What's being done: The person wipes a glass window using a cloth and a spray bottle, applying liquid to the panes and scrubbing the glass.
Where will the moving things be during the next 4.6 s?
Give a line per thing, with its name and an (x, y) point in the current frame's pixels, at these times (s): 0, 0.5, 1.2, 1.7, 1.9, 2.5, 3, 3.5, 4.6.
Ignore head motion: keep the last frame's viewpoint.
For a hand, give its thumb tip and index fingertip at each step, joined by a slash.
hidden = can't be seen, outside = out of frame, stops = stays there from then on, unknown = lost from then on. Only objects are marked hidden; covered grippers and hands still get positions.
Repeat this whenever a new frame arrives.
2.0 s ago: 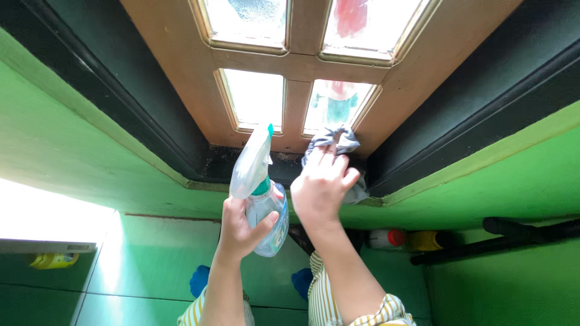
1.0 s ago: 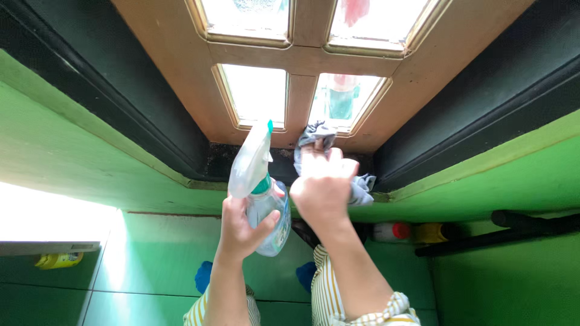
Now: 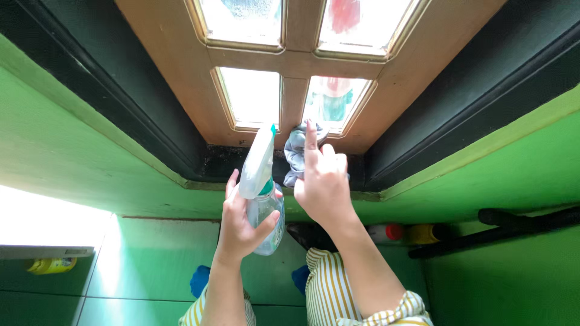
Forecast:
grey cloth: (302, 149) (318, 162) (319, 102) (306, 135) (317, 96) (332, 116) (341, 106) (321, 132) (318, 126)
right hand: (305, 180)/(314, 128) (318, 190)/(316, 149) (301, 123)/(324, 99) (314, 150)/(310, 123) (311, 119)/(330, 93) (326, 118)/(347, 96) (331, 118)/(361, 94) (314, 133)/(338, 119) (314, 124)/(329, 115)

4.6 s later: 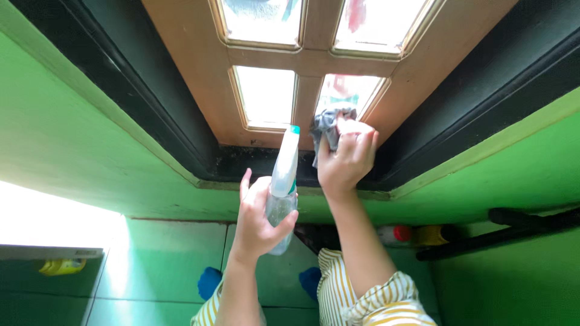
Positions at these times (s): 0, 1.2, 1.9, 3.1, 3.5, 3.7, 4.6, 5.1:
grey cloth: (330, 127) (340, 116) (350, 106) (322, 135) (323, 134) (324, 136) (327, 140) (340, 129)
right hand: (325, 125)/(341, 116) (339, 121)/(353, 114) (343, 106)/(367, 105) (306, 145)/(324, 132) (315, 145)/(331, 129) (315, 138)/(329, 125) (321, 149)/(333, 125) (338, 132)/(356, 122)

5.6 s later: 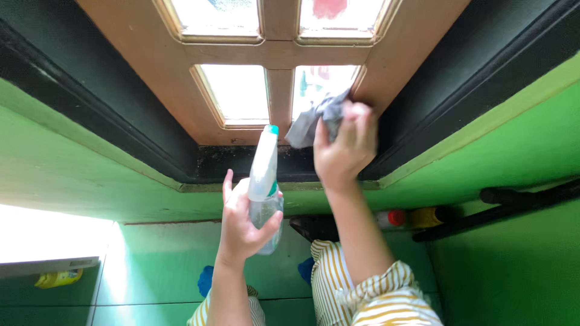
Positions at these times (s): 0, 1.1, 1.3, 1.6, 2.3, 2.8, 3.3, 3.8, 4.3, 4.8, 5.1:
clear spray bottle with teal nozzle: (266, 197) (264, 200) (269, 199) (265, 198) (262, 198) (263, 199) (260, 201) (259, 201) (262, 206) (264, 210) (266, 214)
grey cloth: (319, 120) (306, 146) (308, 132) (319, 140) (294, 133) (296, 118) (310, 99) (316, 96) (310, 129) (285, 4) outside
left hand: (280, 213)/(272, 187) (278, 216)/(269, 191) (282, 215)/(268, 187) (279, 216)/(269, 191) (276, 215)/(264, 187) (277, 216)/(265, 189) (275, 218)/(266, 193) (274, 217)/(262, 191) (278, 223)/(260, 191) (280, 227)/(255, 195) (286, 229)/(255, 201)
right hand: (321, 113)/(345, 102) (314, 149)/(322, 126) (299, 142)/(314, 126) (315, 143)/(328, 127) (289, 145)/(294, 126) (297, 127)/(303, 106) (308, 103)/(324, 93) (316, 101)/(334, 87) (312, 120)/(331, 108) (286, 55)/(303, 5) (269, 40)/outside

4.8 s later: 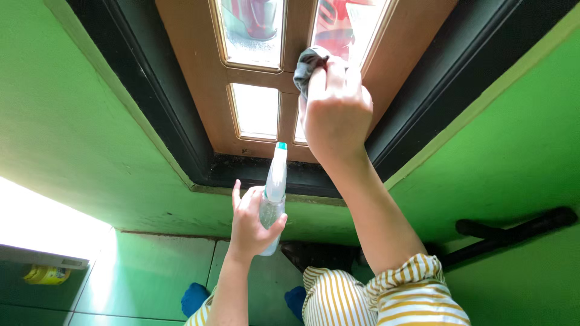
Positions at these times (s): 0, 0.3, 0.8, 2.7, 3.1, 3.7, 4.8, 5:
clear spray bottle with teal nozzle: (274, 202) (276, 203) (264, 179) (118, 16) outside hidden hidden hidden
grey cloth: (312, 68) (306, 56) (298, 58) outside hidden outside outside outside
left hand: (284, 216)/(269, 190) (290, 215)/(270, 192) (280, 189)/(266, 172) (143, 43)/(131, 1) outside unknown
right hand: (308, 93)/(321, 69) (301, 83)/(314, 57) (270, 93)/(294, 58) outside unknown

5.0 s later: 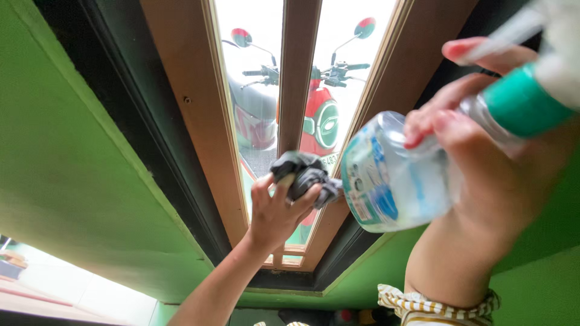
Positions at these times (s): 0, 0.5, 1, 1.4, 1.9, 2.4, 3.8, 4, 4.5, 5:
clear spray bottle with teal nozzle: (462, 140) (423, 117) (406, 177) (343, 232) (348, 238) (354, 259) (321, 229) (322, 230) (342, 286) (355, 296)
grey cloth: (304, 176) (294, 187) (281, 201) (265, 224) (263, 230) (263, 232) (265, 178) (253, 200) (303, 206) (306, 137)
left hand: (314, 200)/(321, 188) (298, 210)/(303, 200) (288, 224)/(288, 214) (271, 247)/(270, 234) (270, 250)/(268, 237) (269, 250)/(267, 239) (280, 204)/(267, 197) (262, 217)/(251, 213) (305, 227)/(311, 227) (315, 168)/(317, 153)
right hand: (445, 114)/(468, 73) (409, 91)/(415, 61) (385, 169)/(414, 122) (327, 226)/(339, 205) (333, 232)/(346, 209) (340, 255)/(348, 238) (309, 229)/(323, 211) (310, 224)/(324, 209) (329, 283)/(340, 252) (340, 294)/(355, 247)

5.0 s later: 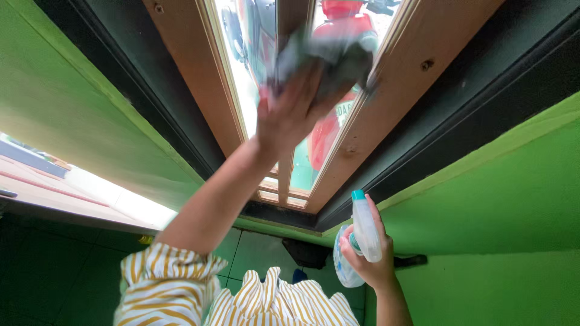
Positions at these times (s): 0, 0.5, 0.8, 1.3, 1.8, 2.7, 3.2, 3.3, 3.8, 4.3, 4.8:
clear spray bottle with teal nozzle: (358, 243) (356, 240) (355, 237) (355, 239) (357, 235) (356, 235) (361, 248) (360, 246) (389, 246) (403, 255) (371, 237)
grey cloth: (328, 62) (307, 148) outside (316, 125) outside outside (319, 132) (341, 80) (306, 171) (296, 194) (307, 172)
left hand: (334, 104)/(339, 83) (304, 159)/(325, 155) outside (318, 142)/(331, 125) outside outside (312, 148)/(324, 136) (332, 106)/(346, 84) (309, 182)/(309, 174) (309, 206)/(302, 198) (305, 186)/(312, 176)
right hand: (343, 239)/(366, 196) (344, 244)/(369, 199) (341, 241)/(364, 196) (342, 243)/(348, 209) (341, 238)/(351, 204) (342, 238)/(352, 206) (346, 245)/(356, 215) (345, 244)/(354, 221) (376, 249)/(387, 205) (390, 258)/(396, 220) (358, 238)/(356, 209)

